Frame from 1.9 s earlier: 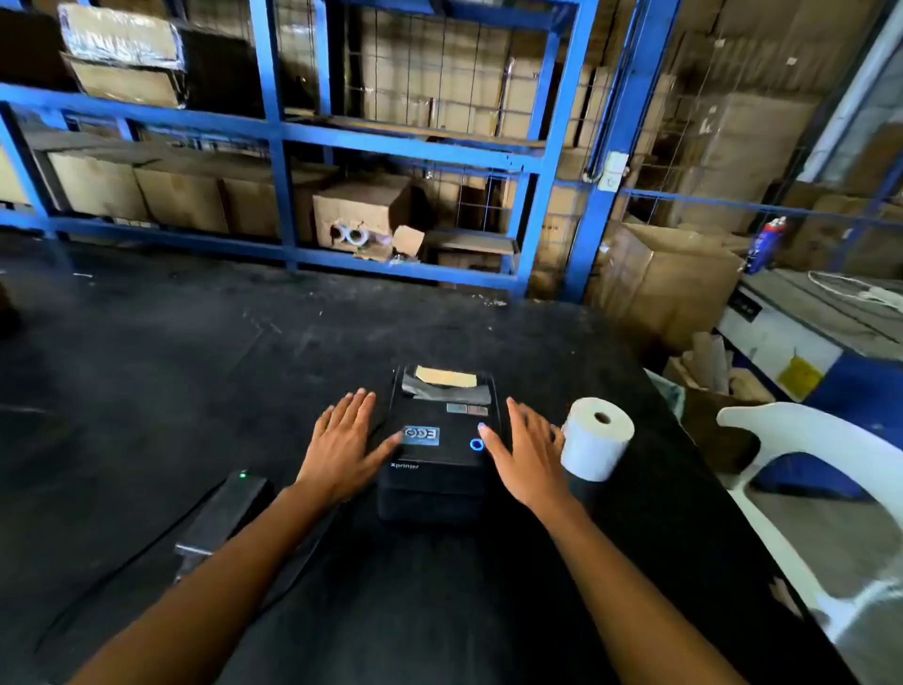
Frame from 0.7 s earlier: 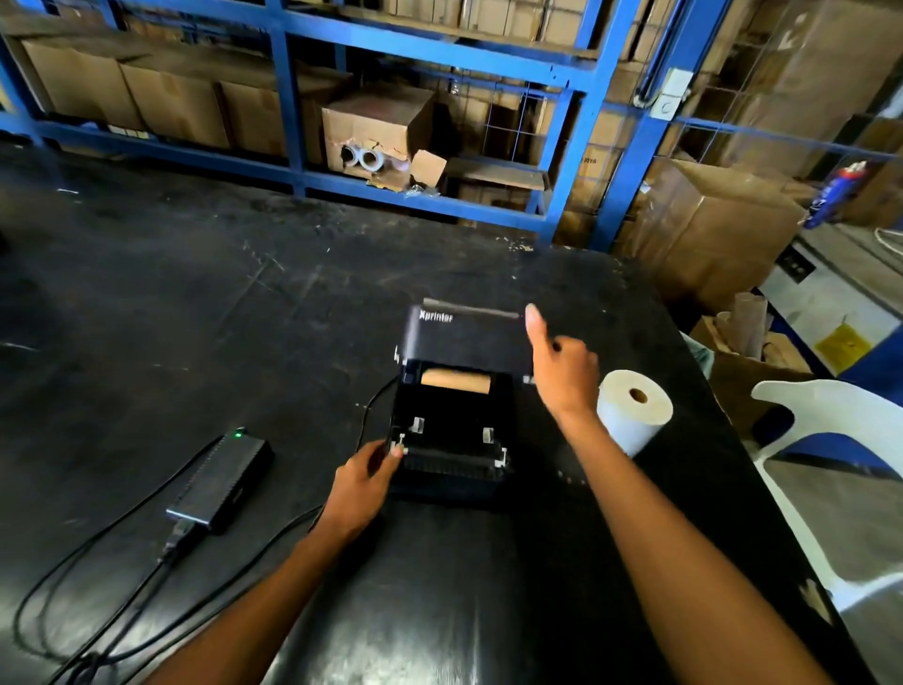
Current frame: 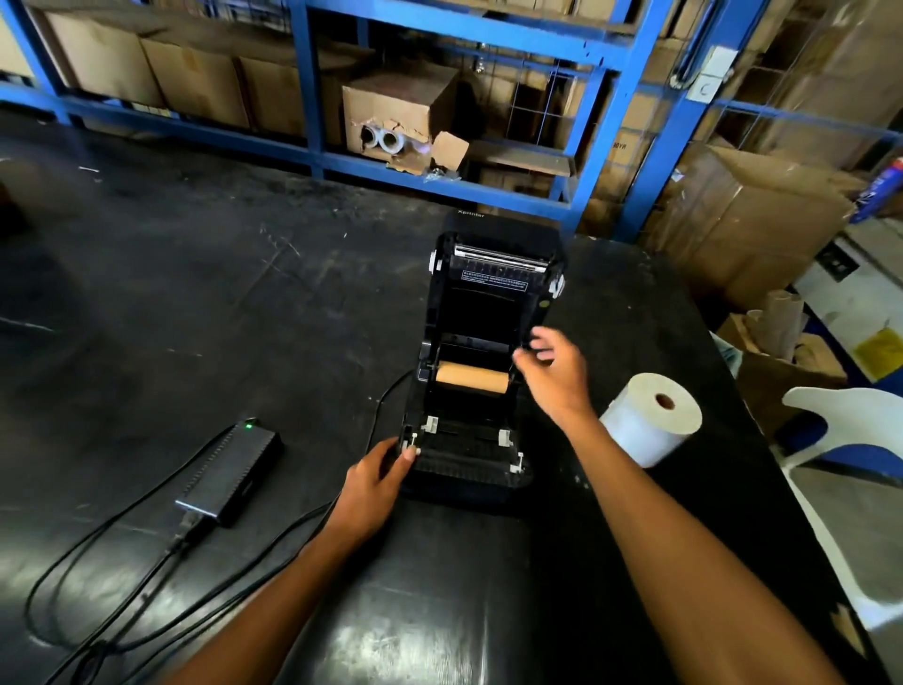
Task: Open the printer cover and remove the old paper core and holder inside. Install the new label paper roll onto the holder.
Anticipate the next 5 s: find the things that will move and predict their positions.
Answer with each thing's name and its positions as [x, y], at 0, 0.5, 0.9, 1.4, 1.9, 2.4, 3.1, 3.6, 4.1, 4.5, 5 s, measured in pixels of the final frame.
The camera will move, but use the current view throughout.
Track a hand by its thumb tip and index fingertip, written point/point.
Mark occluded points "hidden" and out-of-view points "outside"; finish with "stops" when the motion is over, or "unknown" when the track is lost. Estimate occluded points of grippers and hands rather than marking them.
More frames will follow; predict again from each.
brown cardboard core: [473, 377] [474, 371] [521, 444] [695, 616] [696, 634] [630, 595] [647, 606] stops
black roll holder spindle: [511, 381] [514, 371] [575, 450] [747, 624] [745, 644] [689, 604] [660, 644] stops
flat black holder end plate: [432, 371] [433, 366] [476, 415] [597, 522] [626, 562] [614, 558] [614, 558] [614, 558] [614, 558] hidden hidden
white label paper roll: [652, 419] [652, 419] [652, 419] [652, 419] [652, 419] [652, 419] [652, 419] [653, 415] [671, 445] [633, 510] [588, 553]
left hand: [413, 448]/[406, 441] [413, 452]/[401, 435] [478, 447]/[469, 399] [592, 547]/[584, 518] [631, 581]/[624, 536] [607, 596]/[603, 566] [629, 589]/[614, 553] [607, 400]/[613, 430] [621, 407]/[628, 445] [638, 480]/[631, 498] [606, 566]/[563, 541]
right hand: [517, 351]/[532, 331] [501, 385]/[496, 357] [546, 475]/[540, 417] [735, 615]/[742, 596] [736, 634]/[737, 620] [752, 614]/[744, 604] [727, 614]/[723, 603] [643, 425]/[662, 400] [692, 448]/[698, 451] [674, 538]/[677, 524] [616, 592]/[616, 548]

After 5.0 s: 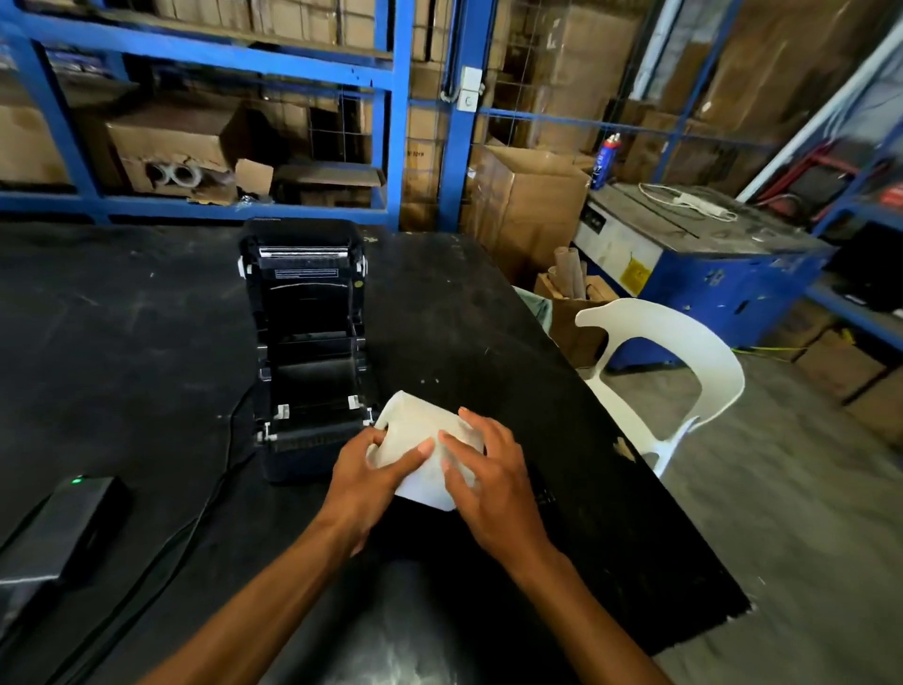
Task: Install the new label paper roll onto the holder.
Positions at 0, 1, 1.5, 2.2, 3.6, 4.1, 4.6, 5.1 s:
black roll holder spindle: [506, 510] [506, 510] [514, 506] [530, 469] [562, 450] [518, 410] [519, 417] [507, 424]
flat black holder end plate: [469, 465] [469, 465] [469, 465] [469, 465] [469, 465] [469, 465] [469, 460] [462, 435]
white label paper roll: [425, 449] [434, 483] [451, 492] [439, 466] [502, 442] [552, 430] [552, 436] [545, 443]
left hand: [432, 446]/[406, 449] [425, 473]/[426, 475] [445, 485]/[449, 488] [419, 456]/[427, 460] [502, 427]/[492, 425] [471, 428]/[475, 426] [465, 474]/[453, 460] [463, 455]/[466, 453]
right hand: [442, 460]/[438, 433] [552, 567]/[555, 563] [535, 487]/[547, 488] [578, 471]/[583, 463] [531, 433]/[560, 405] [589, 409]/[579, 413] [587, 414]/[578, 413] [579, 420]/[571, 418]

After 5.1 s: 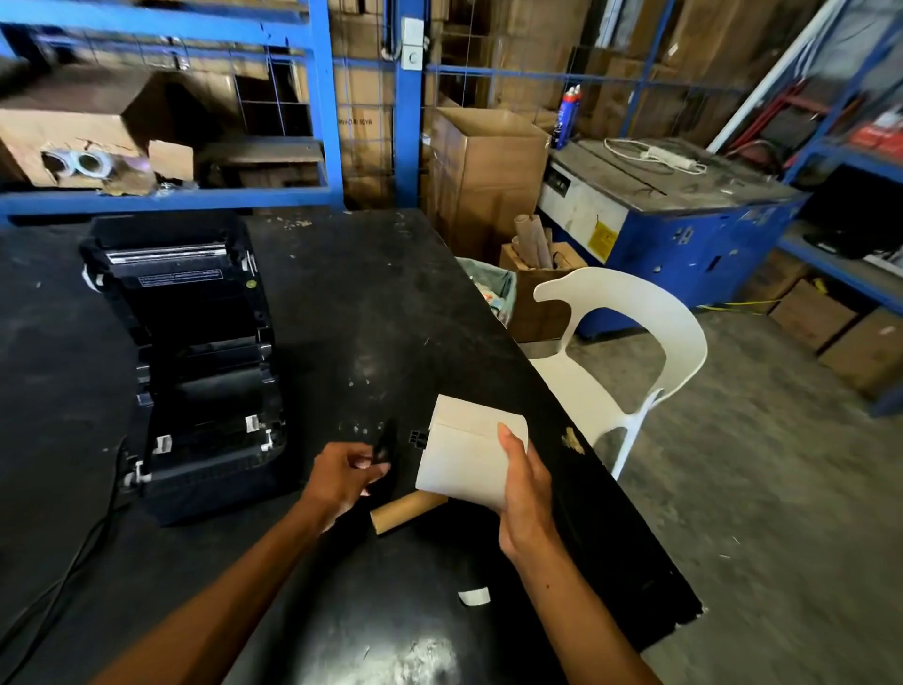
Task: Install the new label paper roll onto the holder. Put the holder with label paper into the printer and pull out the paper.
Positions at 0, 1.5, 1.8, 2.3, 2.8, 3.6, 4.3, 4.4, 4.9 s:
black roll holder spindle: [419, 439] hidden [233, 389] hidden hidden hidden hidden hidden hidden
flat black holder end plate: [382, 448] [82, 465] [63, 422] hidden hidden hidden hidden hidden hidden
white label paper roll: [471, 452] [191, 457] [165, 410] [177, 363] [181, 358] [206, 374] stops
left hand: [385, 471]/[387, 469] [69, 438]/[125, 441] [87, 376]/[115, 392] [137, 346]/[140, 356] [156, 351]/[169, 354] [186, 366]/[147, 370] [180, 374]/[172, 368] [178, 377]/[170, 371] [171, 383]/[162, 389]
right hand: [500, 428]/[496, 423] [220, 417]/[241, 396] [179, 384]/[211, 347] [190, 352]/[213, 321] [182, 342]/[225, 310] [213, 362]/[244, 333] [222, 375]/[251, 343] [225, 374]/[251, 345] [233, 373]/[253, 358]

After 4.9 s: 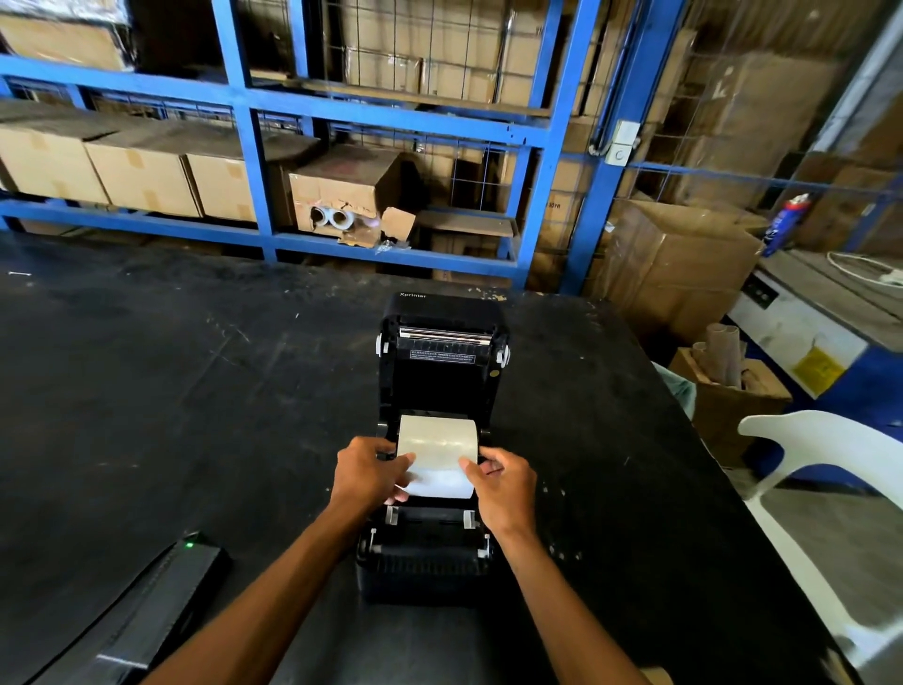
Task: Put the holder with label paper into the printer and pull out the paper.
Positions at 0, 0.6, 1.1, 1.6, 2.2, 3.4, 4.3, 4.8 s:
left hand: [410, 456]/[399, 457] [416, 443]/[397, 462] [413, 472]/[395, 492] [408, 474]/[396, 492] [395, 492]/[392, 504] [387, 496]/[386, 511] stops
right hand: [462, 459]/[477, 446] [461, 450]/[468, 446] [462, 482]/[467, 490] [467, 486]/[464, 490] [464, 496]/[461, 503] [475, 499]/[479, 520] [474, 494]/[469, 514] [476, 494]/[469, 509]

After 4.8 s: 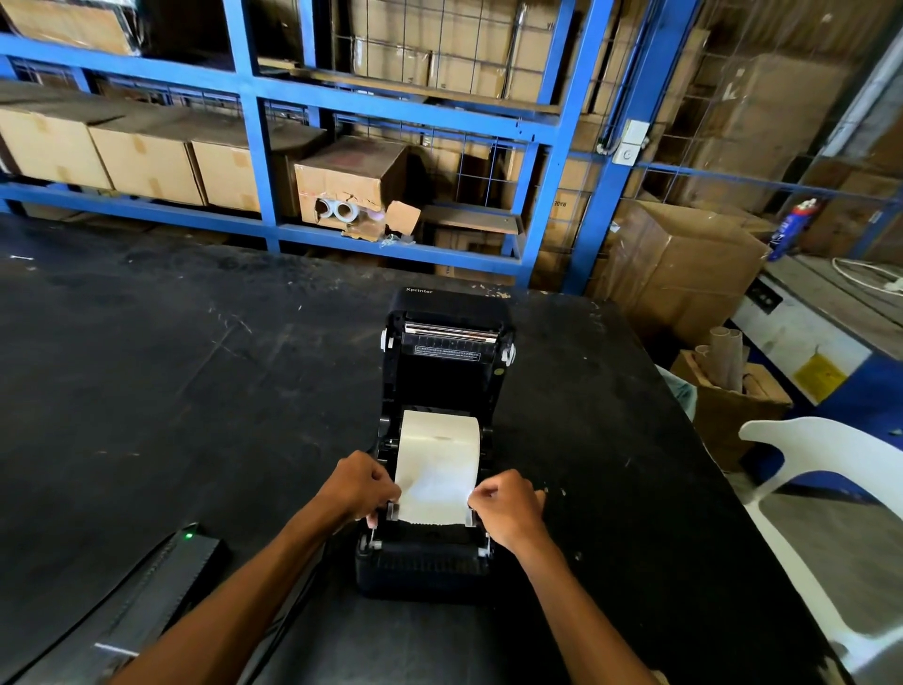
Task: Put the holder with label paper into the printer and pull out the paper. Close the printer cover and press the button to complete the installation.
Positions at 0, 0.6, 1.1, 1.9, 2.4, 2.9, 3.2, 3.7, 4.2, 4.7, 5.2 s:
black label printer cover: [449, 349] [449, 349] [449, 349] [449, 349] [449, 349] [449, 349] [449, 349] [449, 349] [444, 345] [442, 387] [435, 467]
left hand: [391, 493]/[384, 513] [390, 490]/[387, 510] [388, 492]/[386, 513] [398, 500]/[396, 484] [399, 558]/[413, 547] [384, 613]/[406, 587] [384, 620]/[397, 610] [351, 536]/[353, 574] [347, 514]/[360, 553] [345, 510]/[359, 551] [351, 488]/[366, 530]
right hand: [477, 492]/[470, 507] [474, 496]/[465, 506] [473, 497]/[464, 509] [451, 536]/[438, 515] [468, 562]/[449, 538] [470, 613]/[445, 582] [469, 621]/[442, 593] [463, 619]/[444, 600] [470, 332]/[476, 301] [471, 419]/[491, 380] [450, 552]/[512, 448]

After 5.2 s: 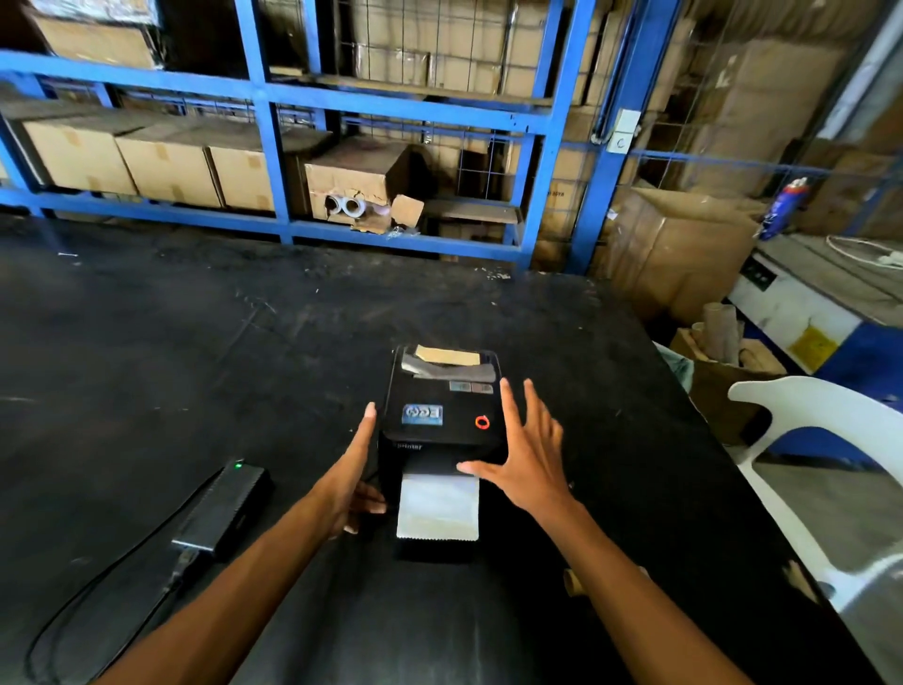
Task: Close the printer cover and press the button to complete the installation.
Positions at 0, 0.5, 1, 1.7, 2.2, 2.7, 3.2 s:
left hand: [374, 403]/[387, 455] [394, 423]/[388, 469] [394, 428]/[392, 485] [392, 430]/[390, 481] [393, 432]/[393, 481] [392, 430]/[391, 482] [391, 420]/[393, 482]
right hand: [458, 464]/[507, 379] [500, 426]/[507, 462] [502, 429]/[500, 467] stops

